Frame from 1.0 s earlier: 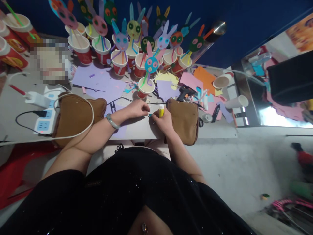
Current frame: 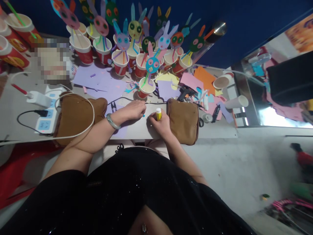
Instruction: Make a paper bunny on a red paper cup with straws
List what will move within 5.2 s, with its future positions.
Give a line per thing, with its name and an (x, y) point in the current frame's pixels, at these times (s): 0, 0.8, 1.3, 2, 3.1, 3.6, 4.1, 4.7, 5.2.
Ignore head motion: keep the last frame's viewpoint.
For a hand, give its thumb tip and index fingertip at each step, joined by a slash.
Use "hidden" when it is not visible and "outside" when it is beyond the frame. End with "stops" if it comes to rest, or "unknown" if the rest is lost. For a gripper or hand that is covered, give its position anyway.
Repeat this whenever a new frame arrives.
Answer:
yellow glue stick: (159, 114) (164, 113) (165, 112) (165, 110) (176, 116) (163, 115) (161, 114) stops
left hand: (142, 113)/(142, 114) (150, 113)/(151, 113) (150, 113)/(152, 113) (150, 111)/(151, 112) (151, 127)/(150, 126) (153, 133)/(152, 124) stops
right hand: (151, 116)/(153, 117) (151, 114)/(159, 114) (151, 113)/(160, 113) (152, 112)/(160, 113) (166, 116)/(174, 119) (161, 117)/(162, 115) (157, 116)/(158, 114) (155, 116)/(156, 115) (154, 114)/(156, 113)

